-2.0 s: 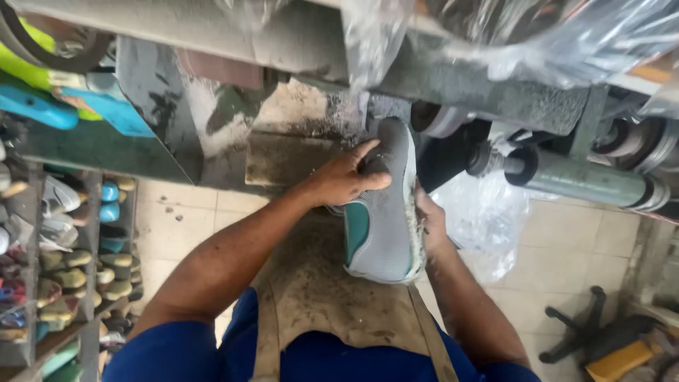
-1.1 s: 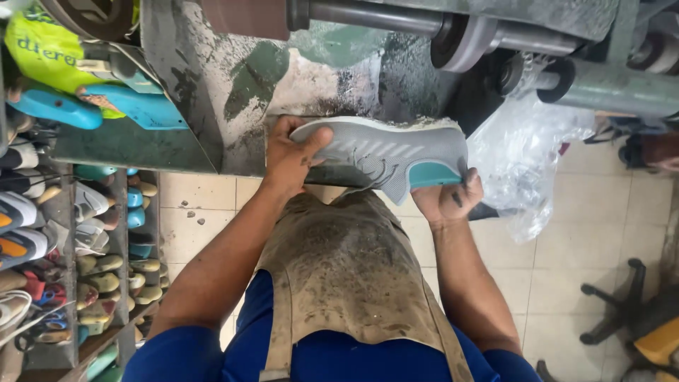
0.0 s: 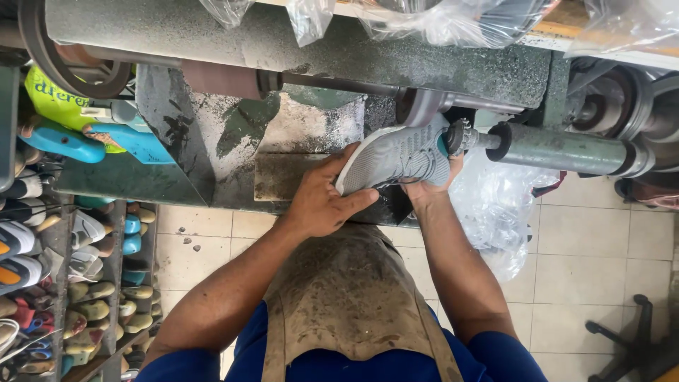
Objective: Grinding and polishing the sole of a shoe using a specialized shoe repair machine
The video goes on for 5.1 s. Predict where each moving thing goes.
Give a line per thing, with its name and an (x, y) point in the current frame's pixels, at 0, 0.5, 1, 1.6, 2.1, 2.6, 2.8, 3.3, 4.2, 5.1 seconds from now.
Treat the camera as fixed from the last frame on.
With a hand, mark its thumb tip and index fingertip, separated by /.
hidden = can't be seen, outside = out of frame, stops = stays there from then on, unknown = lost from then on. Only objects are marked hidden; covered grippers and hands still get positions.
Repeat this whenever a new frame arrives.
gray sneaker with teal lining: (395, 156) (397, 161) (395, 175) (395, 202) (388, 220) (398, 203) (402, 194) (405, 173) (374, 193) (371, 201)
left hand: (376, 196)/(362, 147) (378, 209)/(365, 150) (381, 240)/(364, 172) (368, 179)/(366, 156) (384, 161)/(387, 143) (389, 136)/(389, 125) (392, 126)/(390, 119) (402, 107)/(396, 106) (297, 248)/(340, 175) (366, 155)/(342, 139)
right hand: (451, 142)/(428, 118) (447, 147)/(425, 123) (448, 159)/(424, 134) (434, 169)/(415, 150) (420, 188)/(414, 169) (431, 152)/(421, 149) (446, 144)/(430, 142) (443, 124)/(427, 121) (419, 171)/(407, 167) (424, 230)/(399, 193)

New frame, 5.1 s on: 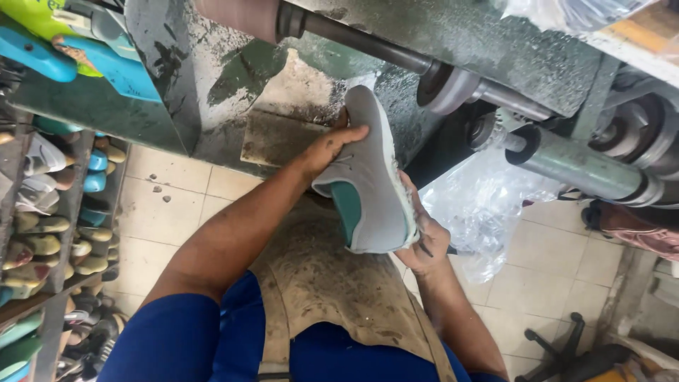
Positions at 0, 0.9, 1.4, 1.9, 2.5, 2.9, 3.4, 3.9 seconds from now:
gray sneaker with teal lining: (373, 178) (400, 139) (397, 130) (396, 138) (396, 131) (391, 121) (396, 131) (395, 147)
left hand: (382, 127)/(353, 107) (402, 84)/(411, 97) (391, 80)/(402, 90) (398, 84)/(408, 94) (402, 87)/(410, 92) (397, 90)/(405, 94) (400, 88)/(408, 92) (398, 97)/(405, 98)
right hand: (421, 218)/(403, 176) (452, 174)/(418, 160) (444, 159)/(412, 151) (444, 172)/(411, 162) (442, 159)/(412, 148) (436, 146)/(409, 140) (440, 158)/(414, 151) (441, 180)/(419, 154)

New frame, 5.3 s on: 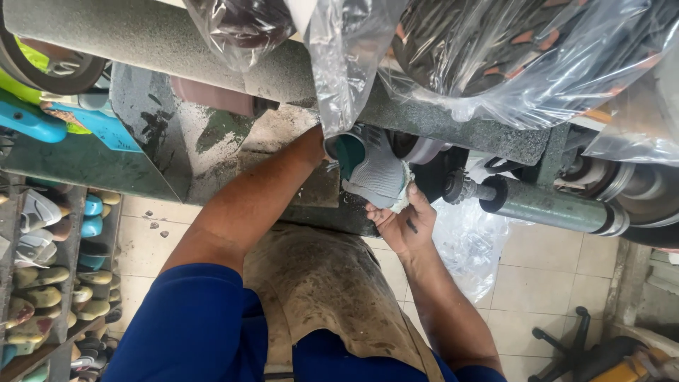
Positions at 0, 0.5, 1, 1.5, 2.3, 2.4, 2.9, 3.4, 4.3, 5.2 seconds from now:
gray sneaker with teal lining: (373, 166) (356, 166) (369, 175) (371, 164) (372, 166) (372, 162) (373, 160) (373, 171) (373, 164) (377, 176)
left hand: (360, 142)/(369, 131) (355, 173)/(333, 125) (371, 178)/(356, 127) (371, 154)/(356, 120) (374, 160)/(361, 125) (373, 159)/(363, 129) (374, 153)/(366, 129) (375, 160)/(361, 130) (373, 151)/(359, 144) (378, 163)/(371, 157)
right hand: (414, 187)/(388, 183) (387, 204)/(384, 180) (400, 214)/(400, 181) (400, 193)/(398, 168) (404, 194)/(403, 169) (404, 189)/(403, 167) (405, 179)/(399, 164) (411, 195)/(406, 169) (416, 178)/(401, 158) (408, 200)/(416, 174)

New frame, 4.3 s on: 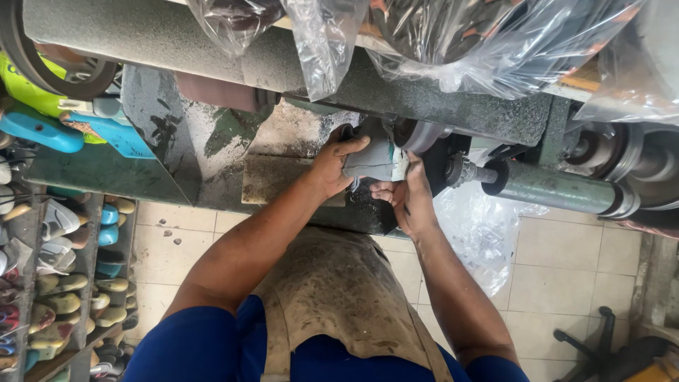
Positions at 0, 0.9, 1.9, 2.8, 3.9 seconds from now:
gray sneaker with teal lining: (376, 152) (380, 163) (390, 168) (392, 165) (395, 165)
left hand: (374, 138)/(360, 133) (379, 149)/(373, 145) (388, 148)/(384, 154) stops
right hand: (418, 163)/(404, 146) (411, 185)/(419, 159) (426, 170)/(422, 154) (430, 163)/(424, 149) (434, 164)/(430, 149)

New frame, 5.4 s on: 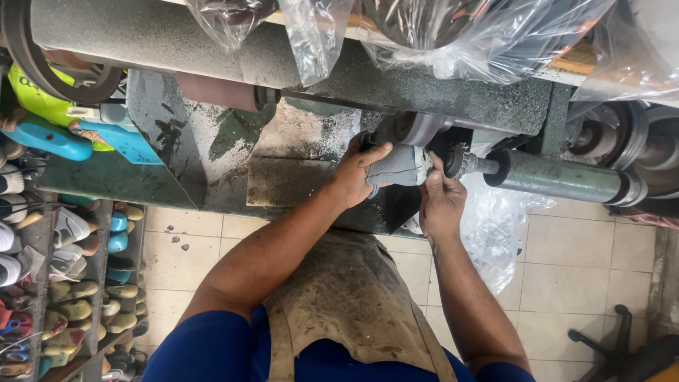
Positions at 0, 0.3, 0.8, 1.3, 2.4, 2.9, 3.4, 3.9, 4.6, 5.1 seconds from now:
gray sneaker with teal lining: (397, 163) (401, 169) (400, 165) (396, 162) (380, 157) (382, 161) (380, 157) (382, 155) (375, 174) (394, 168)
left hand: (390, 141)/(375, 133) (398, 148)/(382, 134) (397, 145)/(385, 137) (388, 137)/(380, 146) (382, 155)/(356, 121) (384, 159)/(361, 120) (381, 155)/(360, 118) (381, 148)/(356, 114) (370, 189)/(355, 155) (385, 164)/(368, 137)
right hand: (429, 172)/(428, 154) (440, 188)/(440, 168) (440, 176)/(439, 157) (433, 152)/(428, 141) (404, 188)/(413, 161) (407, 197)/(415, 172) (403, 192)/(412, 166) (403, 184)/(412, 161) (408, 175)/(405, 153) (419, 153)/(419, 134)

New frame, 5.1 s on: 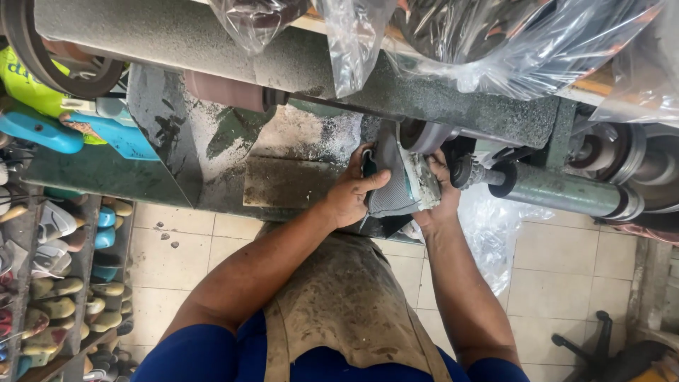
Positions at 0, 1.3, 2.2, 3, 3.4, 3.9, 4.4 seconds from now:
gray sneaker with teal lining: (400, 175) (399, 176) (393, 184) (368, 201) (394, 200) (406, 184) (408, 191)
left hand: (392, 171)/(375, 142) (397, 177)/(375, 146) (400, 190)/(370, 150) (356, 124)/(343, 122) (390, 129)/(384, 120) (390, 122)/(391, 121) (380, 138)/(381, 132)
right hand: (425, 161)/(426, 141) (425, 164)/(419, 149) (418, 197)/(406, 184) (402, 228)/(397, 187) (419, 219)/(425, 173) (436, 182)/(430, 156) (436, 190)/(437, 164)

